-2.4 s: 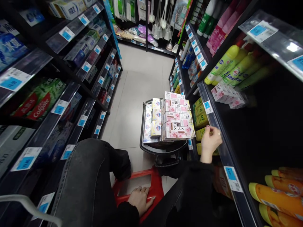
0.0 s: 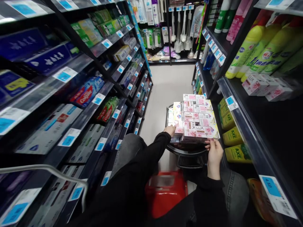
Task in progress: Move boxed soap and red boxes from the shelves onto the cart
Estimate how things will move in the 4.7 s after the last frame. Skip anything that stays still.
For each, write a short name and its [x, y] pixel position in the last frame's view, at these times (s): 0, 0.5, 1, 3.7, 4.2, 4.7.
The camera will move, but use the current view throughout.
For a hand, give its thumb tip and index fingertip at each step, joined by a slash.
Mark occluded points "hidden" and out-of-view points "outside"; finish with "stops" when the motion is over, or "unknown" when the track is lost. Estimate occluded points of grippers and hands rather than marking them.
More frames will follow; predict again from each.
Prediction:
pink LUX soap box: [254, 84] [254, 78] hidden [172, 114] stops
pink LUX soap box: hidden hidden hidden [214, 89] [262, 81] [251, 78]
left hand: [174, 129]/[173, 128] [164, 125]/[165, 125] [165, 127]/[164, 124] unknown
right hand: [211, 139]/[207, 140] [252, 86]/[266, 78] unknown

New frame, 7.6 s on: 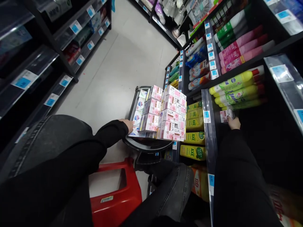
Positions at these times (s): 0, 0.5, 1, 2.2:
pink LUX soap box: [227, 115] [227, 118] hidden [162, 102]

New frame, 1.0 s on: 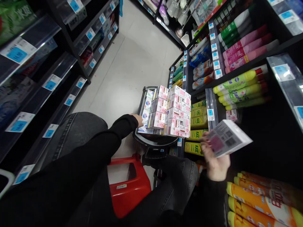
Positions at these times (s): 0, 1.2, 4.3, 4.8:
pink LUX soap box: hidden [171, 100] [164, 113] [161, 114]
left hand: [146, 126]/[142, 121] [156, 116]/[153, 113] [153, 125]/[151, 121] [159, 128]/[158, 126]

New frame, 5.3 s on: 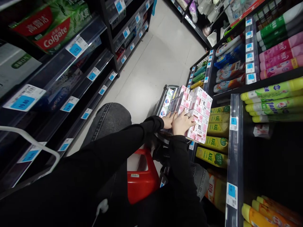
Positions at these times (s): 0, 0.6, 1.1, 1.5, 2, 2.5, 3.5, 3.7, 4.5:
pink LUX soap box: [262, 131] [262, 131] [260, 129] [252, 130] [230, 135] [194, 102] [184, 108] [184, 107] hidden
left hand: [171, 127]/[176, 113] [170, 124]/[170, 110] unknown
right hand: [178, 113]/[182, 115] [262, 139]/[262, 139] [261, 127]/[262, 126] unknown

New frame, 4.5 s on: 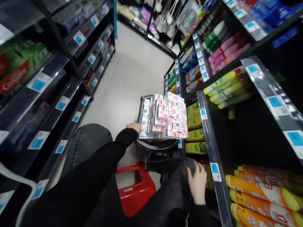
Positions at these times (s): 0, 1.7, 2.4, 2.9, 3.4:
right hand: [188, 167]/[193, 162] outside unknown

